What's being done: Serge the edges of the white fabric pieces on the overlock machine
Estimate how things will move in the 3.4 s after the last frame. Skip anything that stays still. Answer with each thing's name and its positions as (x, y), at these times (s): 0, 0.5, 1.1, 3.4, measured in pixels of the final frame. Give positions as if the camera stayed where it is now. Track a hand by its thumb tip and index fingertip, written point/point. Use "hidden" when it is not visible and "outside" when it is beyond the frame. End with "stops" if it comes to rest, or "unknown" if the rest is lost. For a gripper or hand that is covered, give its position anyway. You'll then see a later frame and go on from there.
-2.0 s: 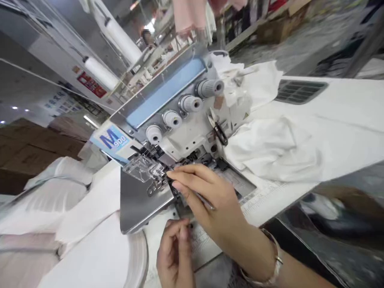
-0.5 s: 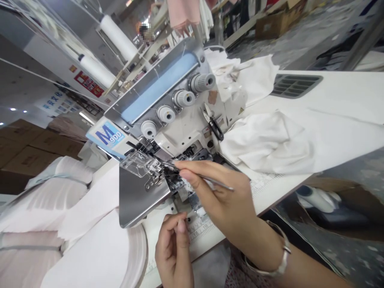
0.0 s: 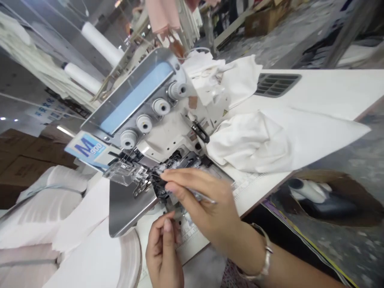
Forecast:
metal tweezers: (187, 189) (202, 188) (199, 188) (173, 180)
right hand: (176, 189)/(164, 182) (183, 181)/(172, 174) (183, 181)/(172, 177) (186, 186)/(185, 191)

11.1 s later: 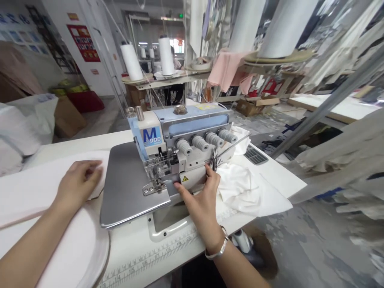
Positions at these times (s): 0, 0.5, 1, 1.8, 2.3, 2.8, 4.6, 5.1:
overlock machine front cover with yellow warning label: (193, 178) (202, 172) stops
white rounded fabric piece: (39, 192) (56, 185) (4, 197) (39, 176) (40, 188) outside (100, 222) (97, 221)
left hand: (104, 168)/(104, 163) (90, 159)/(90, 157) outside (64, 164)/(63, 163) (68, 163)/(71, 168) outside outside outside

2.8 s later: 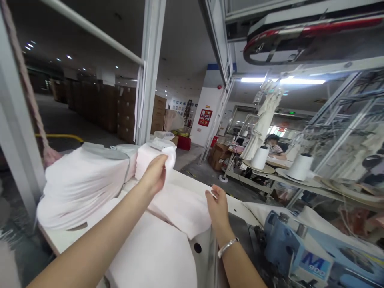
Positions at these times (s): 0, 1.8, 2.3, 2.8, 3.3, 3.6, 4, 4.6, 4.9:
white rounded fabric piece: (163, 164) (151, 261) (148, 255) (145, 247) (140, 247) (147, 230) outside outside outside
white rounded fabric piece: (153, 256) hidden hidden hidden (137, 259) (146, 236) outside outside outside
left hand: (182, 163)/(182, 162) (113, 215)/(101, 213) (112, 205)/(101, 209) (106, 205)/(105, 200) (94, 225)/(105, 219) (109, 213)/(108, 209) (189, 266)/(181, 261) outside outside

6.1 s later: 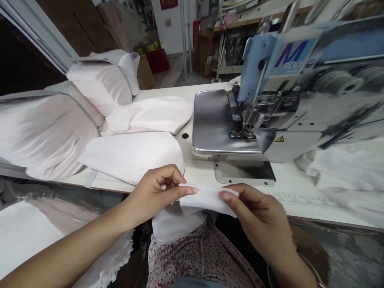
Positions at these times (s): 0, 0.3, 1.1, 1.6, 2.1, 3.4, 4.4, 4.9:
white rounded fabric piece: (198, 204) (199, 202) (213, 201) (220, 179) (237, 161) (222, 180) (213, 192) (222, 161)
white rounded fabric piece: (198, 204) (199, 202) (213, 201) (220, 179) (237, 161) (222, 180) (213, 192) (222, 161)
left hand: (195, 189)/(182, 191) (195, 177)/(189, 181) (234, 171)/(231, 175) (234, 128)/(233, 124) (251, 166)/(262, 137) (217, 228)/(219, 194) (190, 227)/(192, 209) unknown
right hand: (222, 192)/(221, 200) (221, 188)/(222, 202) (239, 186)/(228, 184) (232, 189)/(227, 186) (242, 180)/(236, 172) (238, 241)/(233, 215) (222, 257)/(207, 241) unknown

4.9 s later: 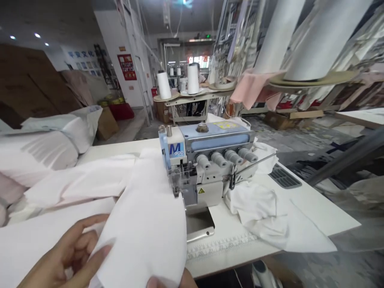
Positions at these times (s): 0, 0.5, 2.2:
white rounded fabric piece: (152, 230) (155, 193) (186, 231)
white rounded fabric piece: (152, 230) (155, 193) (186, 231)

